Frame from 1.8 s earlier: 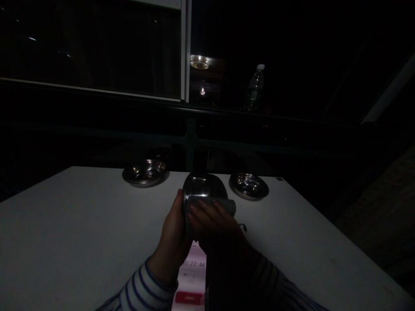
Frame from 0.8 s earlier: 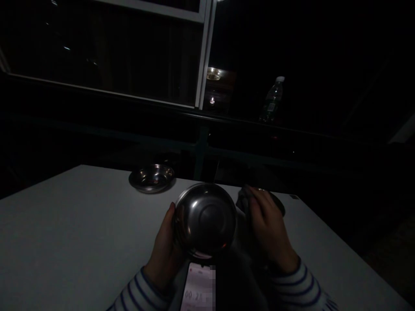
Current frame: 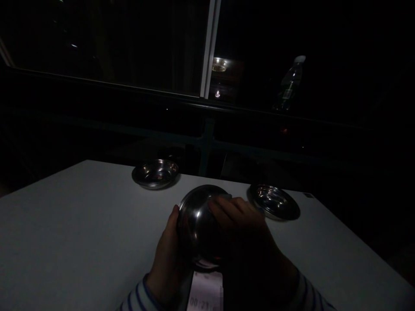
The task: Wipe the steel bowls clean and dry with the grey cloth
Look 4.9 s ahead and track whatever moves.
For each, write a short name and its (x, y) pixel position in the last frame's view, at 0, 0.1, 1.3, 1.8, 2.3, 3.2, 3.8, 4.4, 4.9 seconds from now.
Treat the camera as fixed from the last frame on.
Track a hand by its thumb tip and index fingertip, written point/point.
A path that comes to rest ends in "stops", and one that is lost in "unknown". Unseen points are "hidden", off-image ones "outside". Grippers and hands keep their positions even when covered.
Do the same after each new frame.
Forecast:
round steel bowl: (205, 225) (206, 223) hidden (205, 221) (204, 219) (202, 217) (187, 208) stops
grey cloth: (246, 220) (243, 223) (248, 219) (242, 225) (236, 230) (208, 217) (203, 227) (200, 227) hidden
right hand: (212, 221)/(207, 207) (206, 232)/(199, 217) (208, 233)/(198, 219) (207, 228)/(204, 209) (200, 241)/(189, 227) (197, 246)/(186, 230) (196, 253)/(186, 236) (194, 253)/(186, 237) (198, 249)/(188, 236)

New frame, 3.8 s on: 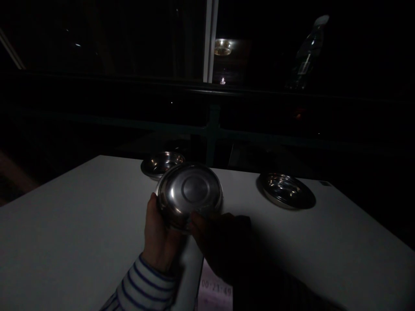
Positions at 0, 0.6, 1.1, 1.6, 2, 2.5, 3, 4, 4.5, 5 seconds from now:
round steel bowl: (190, 196) (190, 197) (190, 196) (189, 196) (191, 197) (194, 196) (194, 195) (199, 202) (192, 198) (200, 205)
grey cloth: (206, 214) (203, 215) hidden hidden hidden hidden hidden (221, 196) hidden hidden
right hand: (200, 239)/(189, 223) (198, 239)/(189, 224) (202, 236)/(191, 223) (211, 227)/(200, 215) (213, 228)/(203, 215) (210, 234)/(200, 219) (218, 225)/(211, 211) (224, 216)/(219, 202) (224, 215)/(217, 205) (229, 208)/(221, 199)

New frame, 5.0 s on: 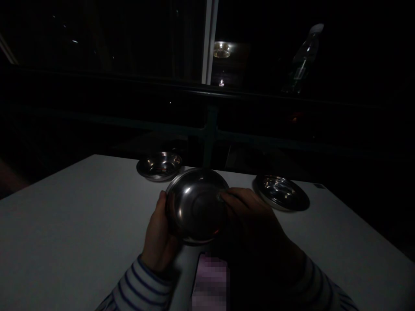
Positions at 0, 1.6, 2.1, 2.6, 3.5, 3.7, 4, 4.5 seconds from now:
round steel bowl: (198, 206) (205, 214) (206, 212) (206, 213) (207, 215) stops
grey cloth: hidden hidden hidden hidden (231, 190) (232, 190) (216, 202) hidden
left hand: (168, 192)/(181, 186) (182, 198)/(196, 202) (182, 198)/(194, 202) unknown
right hand: (226, 210)/(218, 201) (214, 215)/(212, 199) (207, 225)/(199, 211) (208, 224)/(199, 212) (235, 201)/(228, 194) (238, 200)/(231, 193) (223, 216)/(218, 210) unknown

